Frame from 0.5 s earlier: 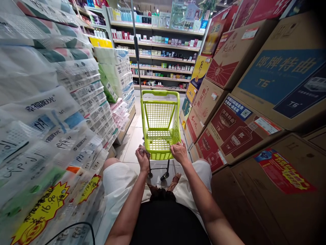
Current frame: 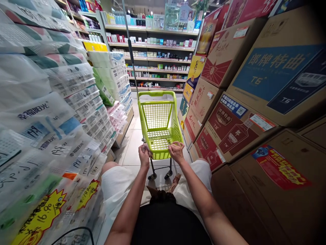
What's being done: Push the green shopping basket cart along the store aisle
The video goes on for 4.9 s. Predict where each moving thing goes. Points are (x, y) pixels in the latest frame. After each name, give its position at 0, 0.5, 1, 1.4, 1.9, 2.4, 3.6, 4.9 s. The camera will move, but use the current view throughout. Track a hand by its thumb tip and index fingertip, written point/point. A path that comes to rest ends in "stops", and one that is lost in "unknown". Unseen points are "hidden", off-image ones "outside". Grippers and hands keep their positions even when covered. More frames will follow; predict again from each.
purple-gray cleaning cloth: hidden (150, 146) (160, 147) (164, 153) (158, 146) (155, 144) (148, 138) (128, 126)
right hand: (169, 146)/(170, 151) (173, 144)/(173, 149) (178, 144)/(178, 150) (179, 143)/(177, 145) (173, 151)/(169, 152) (177, 151)/(173, 153) (170, 149)/(169, 153) (165, 143)/(162, 142)

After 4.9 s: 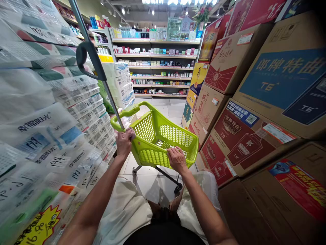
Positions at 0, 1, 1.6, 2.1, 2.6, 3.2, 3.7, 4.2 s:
purple-gray cleaning cloth: (130, 134) (136, 142) (140, 144) (145, 144) (150, 147) (166, 156) (180, 166) (175, 169)
left hand: (131, 138)/(133, 131) (134, 146)/(135, 138) (136, 147)/(137, 141) (144, 148)/(145, 142) (152, 152)/(153, 146) (164, 161)/(167, 154) (179, 170)/(183, 164) (174, 172)/(174, 164)
right hand: (168, 152)/(166, 151) (168, 154)/(167, 153) (170, 153)/(168, 153) (174, 152)/(170, 155) (178, 150)/(171, 154) (190, 146)/(181, 152) (200, 150)/(184, 145) (195, 150)/(180, 148)

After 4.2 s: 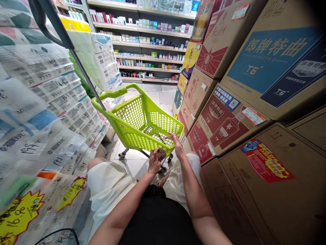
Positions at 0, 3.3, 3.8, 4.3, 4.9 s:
purple-gray cleaning cloth: (161, 153) (124, 132) hidden hidden (105, 121)
left hand: (160, 156)/(160, 148) (123, 132)/(121, 132) unknown
right hand: (179, 134)/(166, 133) (161, 144)/(159, 145) (150, 140)/(154, 143) (152, 141)/(156, 143) (152, 141)/(157, 142)

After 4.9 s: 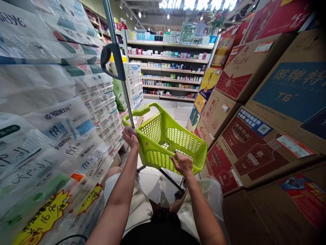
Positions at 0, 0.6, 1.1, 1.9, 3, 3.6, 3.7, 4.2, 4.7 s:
purple-gray cleaning cloth: (130, 132) (139, 150) (144, 148) (154, 143) hidden (123, 140) (126, 141) (137, 136) (144, 143)
left hand: (130, 134)/(128, 132) (138, 147)/(137, 146) unknown
right hand: (172, 157)/(175, 159) (171, 157)/(176, 160) (172, 157)/(176, 160) (174, 158)/(178, 159) (172, 146)/(173, 149) (174, 148)/(175, 149) (175, 148)/(176, 149) (169, 145)/(168, 145) (166, 145)/(167, 148)

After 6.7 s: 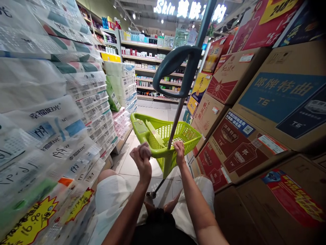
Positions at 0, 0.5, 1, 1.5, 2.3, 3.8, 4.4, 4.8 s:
purple-gray cleaning cloth: hidden (155, 150) (160, 148) (150, 142) (147, 131) (172, 133) (151, 132) (153, 133)
right hand: (176, 144)/(175, 149) (179, 143)/(177, 147) (172, 155)/(166, 152) (181, 155)/(175, 154) (183, 155)/(179, 154) (189, 139)/(189, 145) (187, 139)/(187, 144) (191, 141)/(190, 146)

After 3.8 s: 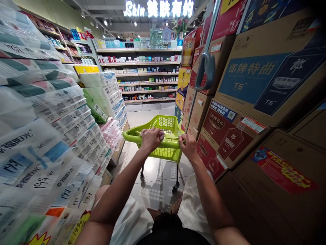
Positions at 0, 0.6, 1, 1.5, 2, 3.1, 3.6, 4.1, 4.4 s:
lime green shopping cart: (161, 137) (158, 139) (158, 140) (159, 139) (160, 139) (158, 139) (157, 141) stops
purple-gray cleaning cloth: (160, 135) (140, 139) (143, 139) (148, 143) (154, 144) (140, 154) (137, 152) stops
left hand: (161, 134)/(162, 134) (138, 137)/(138, 138) (143, 138)/(142, 139) (146, 143)/(146, 143) (151, 144)/(150, 144) (133, 153)/(132, 147) (134, 150)/(132, 148) unknown
right hand: (178, 137)/(179, 143) (177, 138)/(177, 143) (181, 139)/(181, 144) (186, 138)/(187, 144) (175, 135)/(173, 134) (176, 136)/(173, 134) (177, 135)/(174, 133) (180, 135)/(176, 133) (183, 135)/(177, 133)

